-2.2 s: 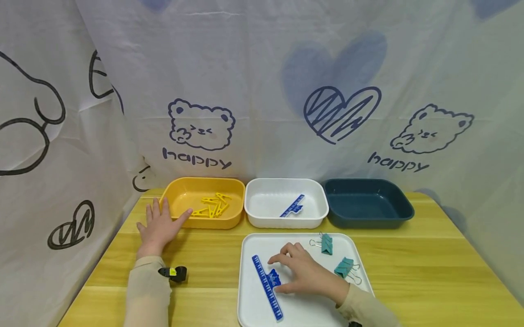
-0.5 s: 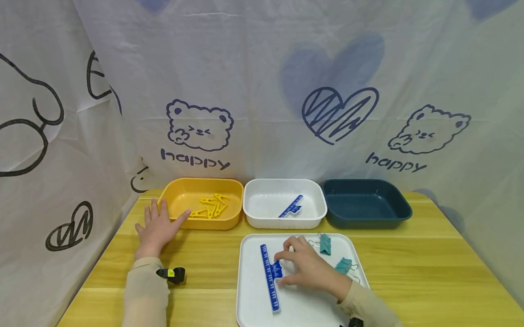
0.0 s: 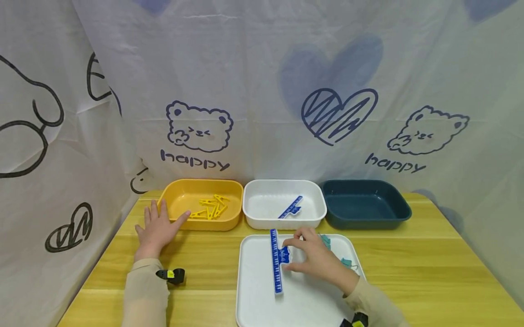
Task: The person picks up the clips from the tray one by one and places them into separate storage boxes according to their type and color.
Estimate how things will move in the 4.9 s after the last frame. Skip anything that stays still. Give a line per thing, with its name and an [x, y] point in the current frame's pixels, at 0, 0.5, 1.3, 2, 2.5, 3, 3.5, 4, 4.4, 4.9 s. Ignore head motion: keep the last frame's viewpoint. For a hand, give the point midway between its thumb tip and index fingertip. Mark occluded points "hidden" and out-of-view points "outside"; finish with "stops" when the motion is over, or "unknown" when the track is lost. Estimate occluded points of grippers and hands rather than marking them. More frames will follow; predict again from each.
long blue bag clip: [278, 261] [282, 247] [282, 229] [276, 217] [271, 211] [268, 204] [269, 200] [270, 200] [270, 202] [271, 205]
right hand: [280, 252] [284, 241] [286, 225] [278, 215] [274, 209] [271, 202] [272, 198] [272, 198] [272, 200] [272, 203]

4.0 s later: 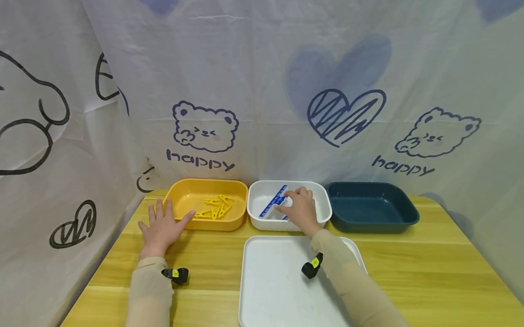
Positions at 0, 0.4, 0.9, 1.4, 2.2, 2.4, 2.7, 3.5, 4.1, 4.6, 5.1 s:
right hand: [277, 199] [277, 201] [277, 204] [276, 208] [276, 210] [276, 210] [276, 210] [277, 202] [281, 200] [289, 209] [299, 218]

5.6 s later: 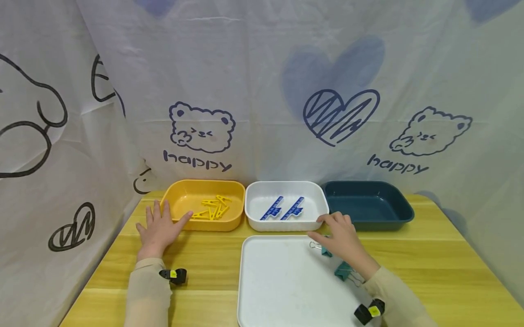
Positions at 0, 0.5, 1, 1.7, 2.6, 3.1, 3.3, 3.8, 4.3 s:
teal binder clip: [344, 271] [344, 271] [344, 271] [344, 271] [344, 271] [344, 270] [344, 270] [347, 266] [352, 259]
right hand: [309, 225] [323, 231] [333, 237] [345, 243] [342, 259] [343, 261] [344, 262] [346, 260] [351, 254]

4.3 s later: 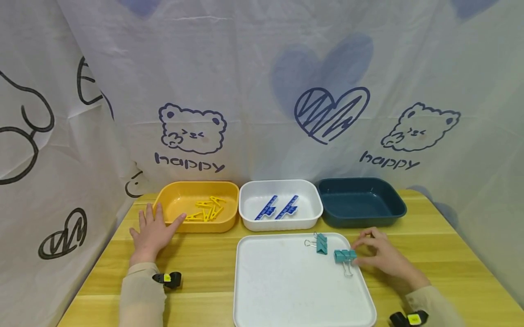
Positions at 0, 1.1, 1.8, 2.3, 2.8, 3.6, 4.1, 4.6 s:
teal binder clip: [346, 256] [365, 227] [378, 213] [379, 202] [375, 201] [369, 200] [364, 203] [363, 207]
right hand: [345, 251] [366, 228] [378, 216] [378, 206] [374, 204] [369, 202] [365, 204] [364, 208]

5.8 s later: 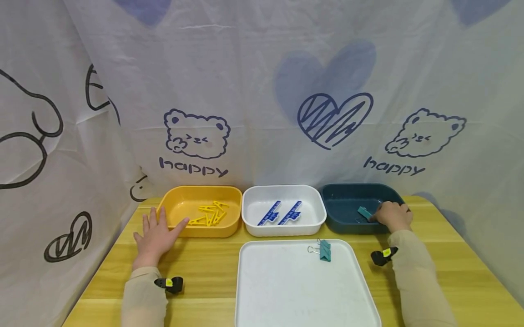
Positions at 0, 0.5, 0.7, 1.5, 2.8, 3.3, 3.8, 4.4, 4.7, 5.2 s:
right hand: [365, 216] [366, 213] [368, 209] [372, 200] [357, 213] [343, 230] [328, 247] [322, 252] [323, 253] [329, 256]

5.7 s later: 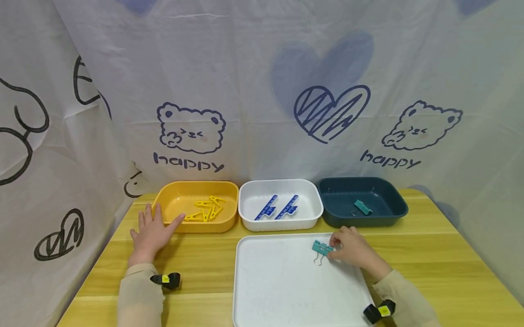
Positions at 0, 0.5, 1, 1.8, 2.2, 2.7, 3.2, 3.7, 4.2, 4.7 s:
teal binder clip: [323, 249] [323, 243] [332, 232] [344, 217] [344, 207] [344, 198] [343, 193] [340, 195] [337, 196] [335, 201]
right hand: [324, 248] [325, 242] [334, 232] [345, 218] [345, 210] [345, 201] [343, 197] [340, 198] [337, 199] [336, 203]

